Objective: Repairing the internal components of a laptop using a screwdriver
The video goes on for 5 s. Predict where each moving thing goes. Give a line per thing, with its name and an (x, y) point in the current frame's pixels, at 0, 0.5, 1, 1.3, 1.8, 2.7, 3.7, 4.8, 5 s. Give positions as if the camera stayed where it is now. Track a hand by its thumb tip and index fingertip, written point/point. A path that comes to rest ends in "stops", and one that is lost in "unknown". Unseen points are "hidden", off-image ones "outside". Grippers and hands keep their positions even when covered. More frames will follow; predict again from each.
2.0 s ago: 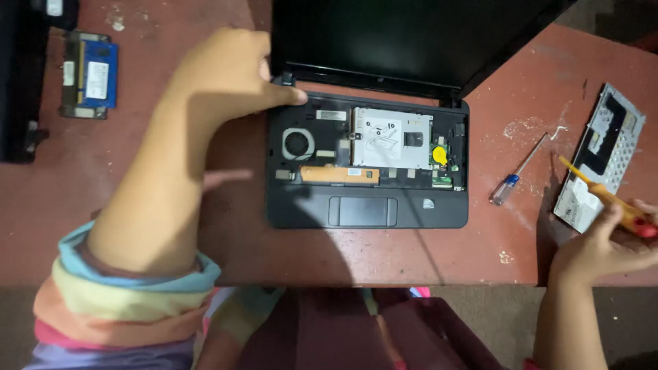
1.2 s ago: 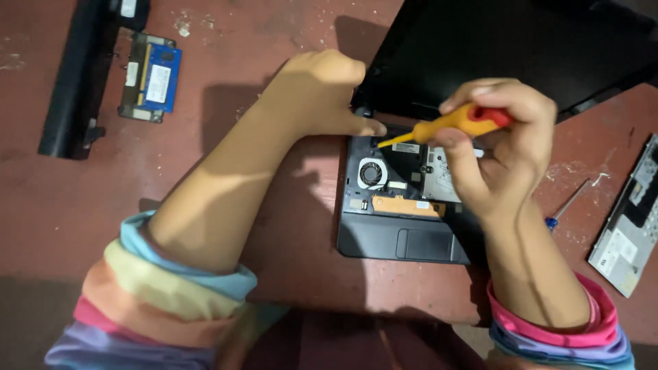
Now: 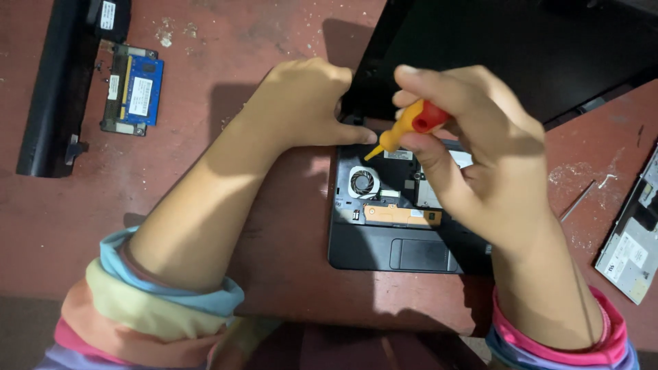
yellow screwdriver with red cap: (404, 127) (408, 151) (420, 148) (421, 134) (422, 129) (419, 136) (415, 141) (406, 145) (406, 149)
left hand: (370, 140)/(340, 102) (371, 140)/(339, 100) (372, 140)/(338, 103) (370, 141)/(339, 104) (369, 140)/(340, 102) (361, 152)/(346, 101) stops
right hand: (409, 131)/(406, 76) (489, 128)/(439, 141) (460, 125)/(465, 117) (456, 121)/(451, 101) (482, 107)/(451, 101) (438, 126)/(472, 96) (431, 112)/(441, 98) (462, 119)/(441, 105) (451, 99)/(442, 94)

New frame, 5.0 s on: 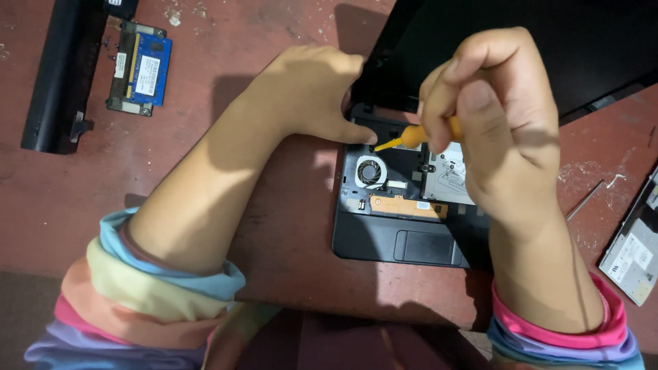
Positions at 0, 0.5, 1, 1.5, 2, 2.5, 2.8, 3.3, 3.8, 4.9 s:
yellow screwdriver with red cap: (419, 135) (428, 129) (422, 115) (422, 114) (418, 123) (420, 120) (425, 115) (420, 113) (424, 123) (433, 131)
right hand: (471, 82)/(459, 78) (451, 105)/(471, 95) (450, 97)/(480, 71) (474, 83)/(447, 86) (450, 100)/(430, 80) (451, 90)/(430, 75) (472, 92)/(431, 86) (447, 94)/(432, 64) (459, 103)/(428, 95) (467, 101)/(474, 86)

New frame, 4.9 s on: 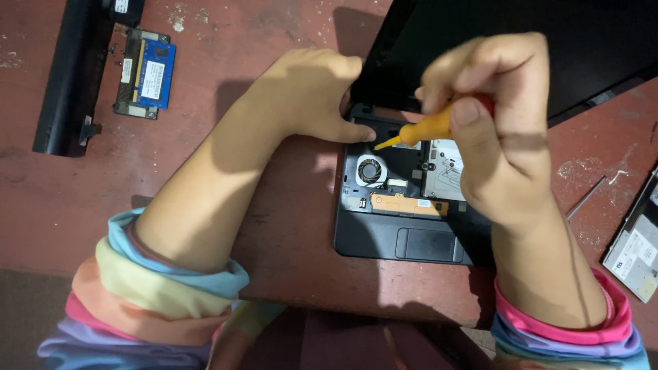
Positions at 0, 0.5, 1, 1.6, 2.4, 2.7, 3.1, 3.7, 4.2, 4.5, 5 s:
yellow screwdriver with red cap: (430, 126) (427, 114) (428, 122) (426, 112) (431, 125) (427, 112) (427, 109) (427, 108) (428, 111) (419, 120) (424, 133)
right hand: (462, 97)/(469, 82) (455, 99)/(478, 68) (502, 122)/(469, 109) (470, 87)/(460, 64) (464, 96)/(482, 84) (457, 94)/(469, 64) (467, 85)/(442, 71) (466, 83)/(432, 60) (484, 83)/(442, 71) (445, 105)/(426, 94) (465, 117)/(451, 124)

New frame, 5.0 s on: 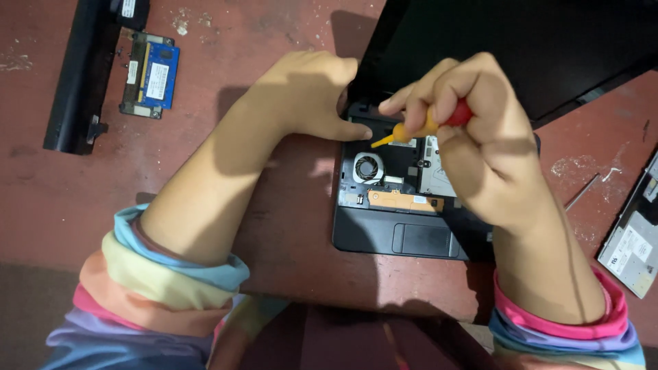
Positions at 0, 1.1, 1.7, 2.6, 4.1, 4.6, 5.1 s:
yellow screwdriver with red cap: (415, 128) (411, 116) (445, 101) (420, 106) (448, 108) (533, 120) (540, 123)
left hand: (365, 137)/(343, 94) (364, 137)/(344, 93) (339, 135)/(359, 117) (340, 140)/(348, 119) (348, 127)/(351, 123) (260, 108)/(269, 104) (309, 90)/(304, 68)
right hand: (454, 113)/(440, 119) (448, 101)/(426, 87) (503, 70)/(496, 65) (461, 81)/(452, 81) (492, 89)/(522, 84) (610, 105)/(626, 106) (632, 118)/(627, 101)

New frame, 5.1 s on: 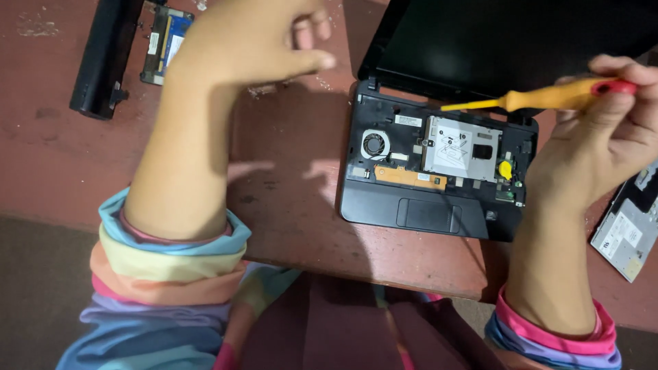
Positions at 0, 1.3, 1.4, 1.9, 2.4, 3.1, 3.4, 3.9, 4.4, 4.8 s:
yellow screwdriver with red cap: (539, 99) (481, 100) (483, 95) (480, 98) (481, 106) (482, 98) (483, 97) (479, 107) (490, 97) (487, 89)
left hand: (321, 65)/(317, 44) (353, 125)/(348, 91) (352, 125)/(347, 91) (351, 125)/(345, 97) (353, 122)/(354, 97) stops
right hand: (624, 90)/(620, 76) (502, 76)/(520, 56) (512, 77)/(522, 50) (520, 63)/(507, 67) (547, 54)/(495, 89) (542, 60)/(521, 61) (536, 65)/(503, 66) (552, 54)/(537, 65) (553, 58)/(543, 65) (546, 61)/(519, 53)

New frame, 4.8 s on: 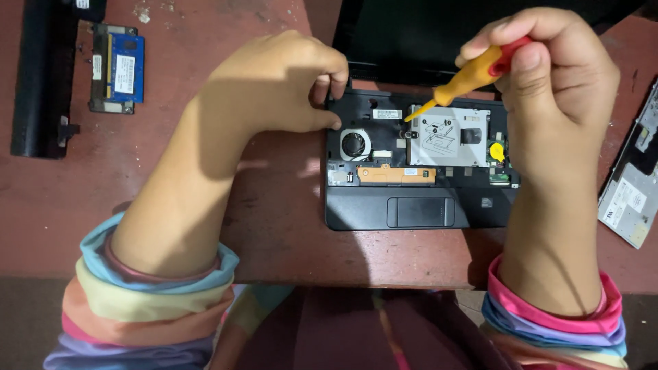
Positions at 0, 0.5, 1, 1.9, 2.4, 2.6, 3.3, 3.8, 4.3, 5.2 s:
yellow screwdriver with red cap: (466, 80) (457, 102) (465, 95) (464, 91) (458, 92) (463, 82) (472, 83) (460, 90) (468, 84) (460, 90)
right hand: (528, 45)/(497, 35) (549, 41)/(525, 51) (527, 38)/(526, 54) (546, 13)/(521, 30) (489, 46)/(496, 53) (503, 32)/(501, 45) (511, 45)/(468, 41) (495, 32)/(492, 4) (496, 55)/(503, 29) (496, 31)/(488, 4)

